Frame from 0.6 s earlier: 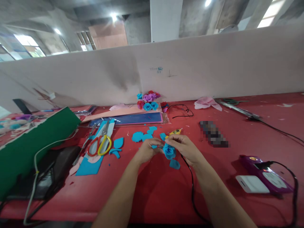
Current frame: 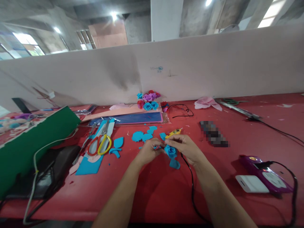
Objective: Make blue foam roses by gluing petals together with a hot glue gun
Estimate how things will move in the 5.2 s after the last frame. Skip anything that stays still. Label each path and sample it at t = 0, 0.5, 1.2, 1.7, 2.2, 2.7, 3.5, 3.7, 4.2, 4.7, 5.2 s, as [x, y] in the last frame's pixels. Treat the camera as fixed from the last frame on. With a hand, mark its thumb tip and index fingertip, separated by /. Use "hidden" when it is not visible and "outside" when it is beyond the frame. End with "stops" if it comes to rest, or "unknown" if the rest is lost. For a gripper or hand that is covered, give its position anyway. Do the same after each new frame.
blue foam rose: [171, 151] [159, 134] [155, 134] [159, 138] [162, 140] [163, 141] [160, 138] [159, 138] [158, 137] [161, 140] [159, 140]
left hand: [166, 150]/[168, 150] [159, 139]/[156, 139] [157, 138]/[158, 139] [157, 140]/[160, 138] [159, 142]/[162, 144] [160, 144]/[162, 146] [155, 140]/[159, 141] [158, 139]/[159, 141] [158, 139]/[159, 141] [158, 142]/[161, 143] [159, 139]/[160, 140]
right hand: [165, 141]/[166, 145] [169, 133]/[167, 136] [167, 135]/[166, 137] [165, 137]/[164, 138] [166, 136]/[165, 138] [166, 136]/[166, 139] [166, 136]/[167, 140] [167, 136]/[167, 138] [167, 136]/[166, 137] [167, 135]/[165, 138] [168, 136]/[168, 131]

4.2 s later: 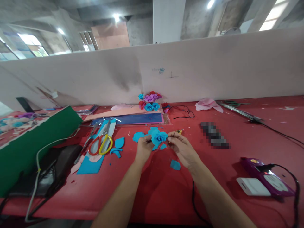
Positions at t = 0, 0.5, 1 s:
right hand: [168, 137]/[167, 138] [168, 136]/[166, 139] [169, 137]/[169, 132]

